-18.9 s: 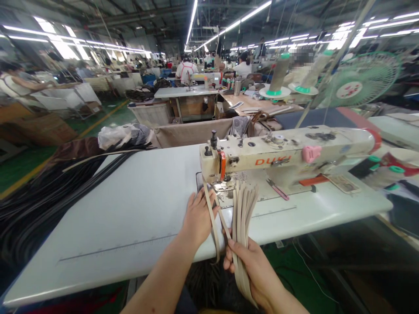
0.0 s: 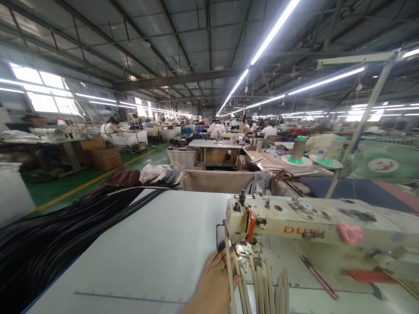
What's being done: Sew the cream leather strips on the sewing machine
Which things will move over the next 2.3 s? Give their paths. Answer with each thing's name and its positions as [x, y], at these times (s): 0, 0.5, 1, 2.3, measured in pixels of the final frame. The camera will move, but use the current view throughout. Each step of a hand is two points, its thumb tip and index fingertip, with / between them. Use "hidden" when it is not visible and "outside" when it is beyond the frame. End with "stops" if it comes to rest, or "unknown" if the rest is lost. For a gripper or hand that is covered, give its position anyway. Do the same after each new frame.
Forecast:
bundle of cream leather strips: hidden hidden outside [262, 313]
single cream leather strip: [230, 277] [231, 286] [230, 298] [230, 293]

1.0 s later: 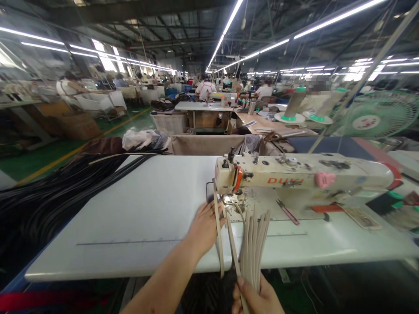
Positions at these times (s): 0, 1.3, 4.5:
bundle of cream leather strips: [253, 258] [243, 239] hidden
right hand: [239, 272]/[239, 278] [230, 243]/[231, 246] unknown

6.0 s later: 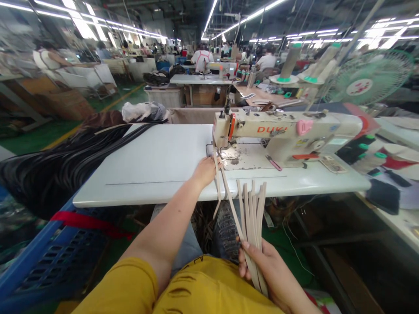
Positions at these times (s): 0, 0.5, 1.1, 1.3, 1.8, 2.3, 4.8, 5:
bundle of cream leather strips: [253, 231] [248, 212] [246, 202] [246, 201] [244, 200] [243, 197] [248, 191] [247, 191]
single cream leather strip: [218, 187] [220, 184] [210, 173] [211, 176] [216, 178] stops
left hand: [221, 164]/[222, 163] [218, 164]/[220, 158] [205, 161]/[212, 154] [208, 159]/[213, 155] [221, 167]/[222, 160] stops
right hand: [241, 238]/[240, 240] [238, 217]/[236, 223] [237, 208]/[235, 215] [236, 206]/[234, 214] [235, 205]/[232, 212] [234, 201]/[231, 209] [237, 195]/[234, 199] [237, 194]/[232, 198]

